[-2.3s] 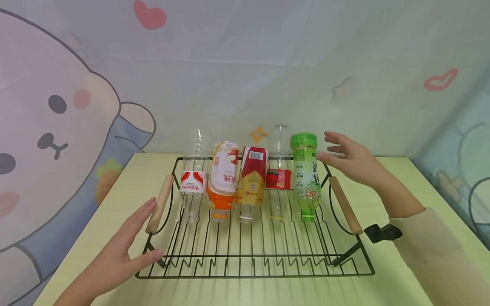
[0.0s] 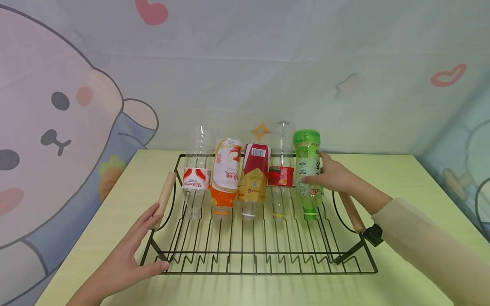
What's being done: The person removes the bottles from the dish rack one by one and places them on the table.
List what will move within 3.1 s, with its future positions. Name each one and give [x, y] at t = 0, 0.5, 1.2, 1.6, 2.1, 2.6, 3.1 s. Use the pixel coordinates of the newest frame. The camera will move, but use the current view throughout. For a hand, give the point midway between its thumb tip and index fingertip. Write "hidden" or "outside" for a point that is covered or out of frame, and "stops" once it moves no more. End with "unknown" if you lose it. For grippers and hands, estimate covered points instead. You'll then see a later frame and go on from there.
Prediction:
green plastic bottle: [309, 172] [310, 171] [326, 149] [330, 136] [324, 130] [307, 138] [283, 156]
left hand: [171, 234] [170, 234] [167, 227] [157, 207] [168, 184] [186, 172] [205, 164]
right hand: [302, 165] [305, 163] [321, 145] [325, 133] [321, 128] [306, 137] [283, 154]

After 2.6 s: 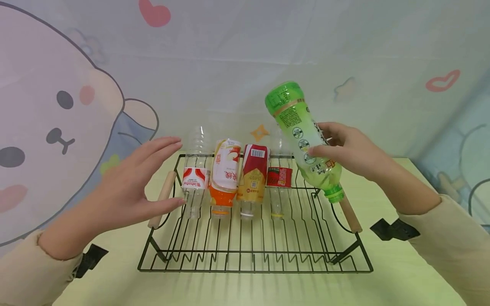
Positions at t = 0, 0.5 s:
green plastic bottle: [305, 140] [282, 158]
left hand: [187, 172] [205, 165]
right hand: [304, 139] [281, 155]

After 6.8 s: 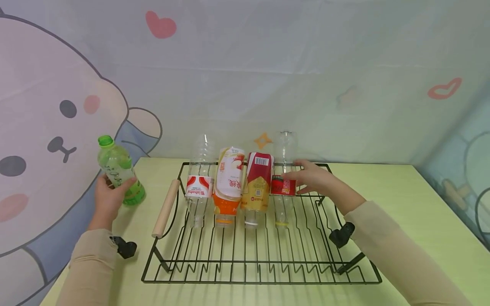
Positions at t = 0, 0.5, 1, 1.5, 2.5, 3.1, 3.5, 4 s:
clear cola bottle with red label and yellow neck ring: [284, 182] [284, 182] [284, 181] [290, 173] [298, 162] [291, 171] [286, 179] [282, 191]
right hand: [283, 169] [282, 170] [281, 169] [289, 160] [295, 150] [285, 157] [280, 165] [273, 175]

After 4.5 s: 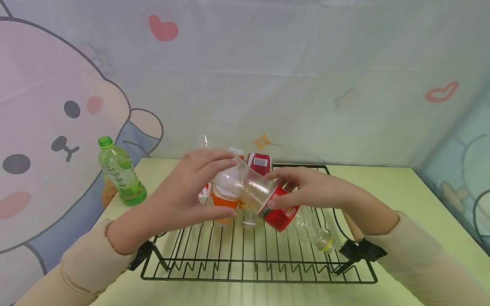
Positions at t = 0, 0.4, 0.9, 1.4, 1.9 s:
clear cola bottle with red label and yellow neck ring: [276, 204] [272, 213] [270, 220] [268, 224] [265, 223]
left hand: [236, 187] [245, 198] [249, 208] stops
right hand: [264, 190] [260, 197] [257, 204] [255, 207] [252, 205]

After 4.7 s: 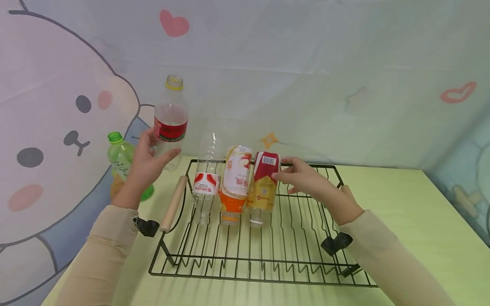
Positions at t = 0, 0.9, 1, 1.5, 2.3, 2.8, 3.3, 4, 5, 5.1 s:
clear cola bottle with red label and yellow neck ring: [171, 128] [167, 148] [167, 150] [170, 155] stops
bottle with red and gold label: [263, 185] [263, 185] [263, 185] [263, 185] [263, 186] [263, 185] [270, 172] [280, 164] [274, 187] [273, 190]
left hand: [174, 139] [172, 155] [173, 158] [175, 163] [174, 166] [174, 166] [169, 168] [171, 168] [221, 177] [226, 179]
right hand: [274, 166] [270, 174] [269, 175] [268, 178] [265, 179] [267, 177] [272, 166] [283, 157] [276, 176] [274, 180]

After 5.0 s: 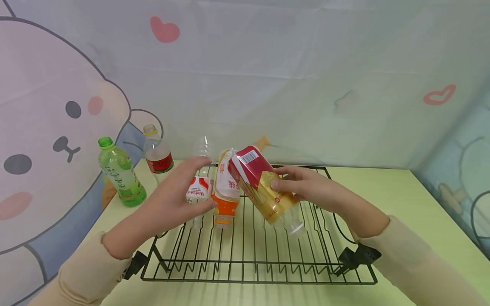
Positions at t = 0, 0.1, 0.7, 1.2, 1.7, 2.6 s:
bottle with red and gold label: [266, 189] [265, 192] [263, 215] [262, 228] [259, 232] [250, 219]
left hand: [214, 180] [219, 183] [240, 200] [248, 216] [252, 222] [239, 211]
right hand: [268, 178] [266, 182] [261, 200] [258, 207] [253, 211] [248, 194]

